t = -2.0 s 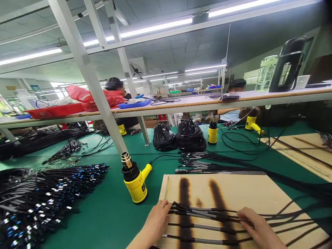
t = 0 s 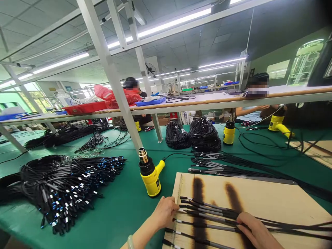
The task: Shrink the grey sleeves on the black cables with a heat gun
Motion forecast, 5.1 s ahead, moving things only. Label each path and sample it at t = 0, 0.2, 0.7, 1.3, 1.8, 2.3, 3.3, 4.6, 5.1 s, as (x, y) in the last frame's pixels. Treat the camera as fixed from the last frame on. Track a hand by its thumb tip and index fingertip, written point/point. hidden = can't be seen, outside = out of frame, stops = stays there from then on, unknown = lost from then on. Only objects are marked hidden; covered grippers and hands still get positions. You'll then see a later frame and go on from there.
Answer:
bunch of black cables with grey sleeves: (214, 214) (214, 214) (215, 214) (215, 211) (214, 209) (213, 208) (213, 208) (214, 208) (213, 204)
left hand: (174, 212)/(173, 218) (172, 213)/(175, 218) (173, 218)/(176, 219) (175, 213)/(179, 214) (183, 206)/(186, 207) (181, 204)/(183, 208) (172, 203)/(178, 203) (175, 210)/(179, 208) (182, 199)/(185, 203)
right hand: (238, 223)/(239, 230) (238, 222)/(239, 230) (244, 224)/(246, 231) (246, 219)/(243, 222) (240, 217)/(236, 219) (235, 214)/(237, 222) (229, 214)/(232, 221) (245, 217)/(246, 227) (234, 208)/(232, 210)

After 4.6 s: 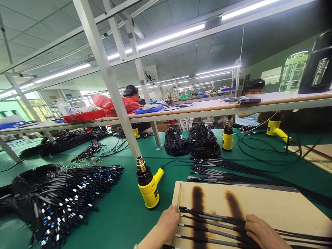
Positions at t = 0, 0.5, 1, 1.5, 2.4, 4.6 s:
bunch of black cables with grey sleeves: (216, 220) (214, 215) stops
left hand: (175, 224)/(179, 221) (182, 210)/(185, 215) (184, 213)/(188, 212) (183, 213)/(188, 212) (173, 207)/(178, 211) (178, 203)/(179, 209)
right hand: (249, 230)/(251, 241) (237, 220)/(235, 222) (236, 222)/(234, 225) (232, 221)/(231, 224) (229, 219)/(226, 223) (235, 213)/(230, 214)

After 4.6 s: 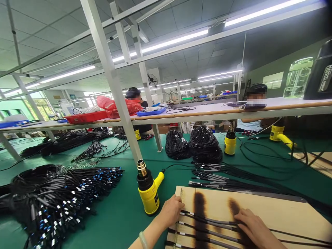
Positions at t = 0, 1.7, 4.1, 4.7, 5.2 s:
bunch of black cables with grey sleeves: (216, 224) (212, 214) hidden hidden hidden
few black cables with grey sleeves: hidden hidden (224, 176) (231, 172) (228, 173)
right hand: (240, 223)/(234, 223) (229, 217)/(228, 221) (237, 175)/(237, 173) (253, 160)/(254, 159) (252, 169)/(249, 168)

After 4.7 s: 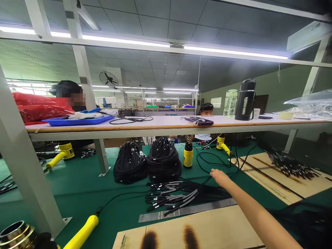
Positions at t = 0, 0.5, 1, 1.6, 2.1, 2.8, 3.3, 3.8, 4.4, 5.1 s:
few black cables with grey sleeves: (191, 197) (187, 201) (189, 230) (182, 218) (180, 211) (183, 220) (180, 222) (178, 228) (169, 247) outside
right hand: (209, 179)/(210, 178) (208, 191)/(206, 190) (210, 241)/(200, 232) (195, 220)/(187, 214) (189, 219)/(189, 215) (194, 220)/(189, 218) (186, 229)/(184, 228) (187, 238)/(189, 244) outside outside

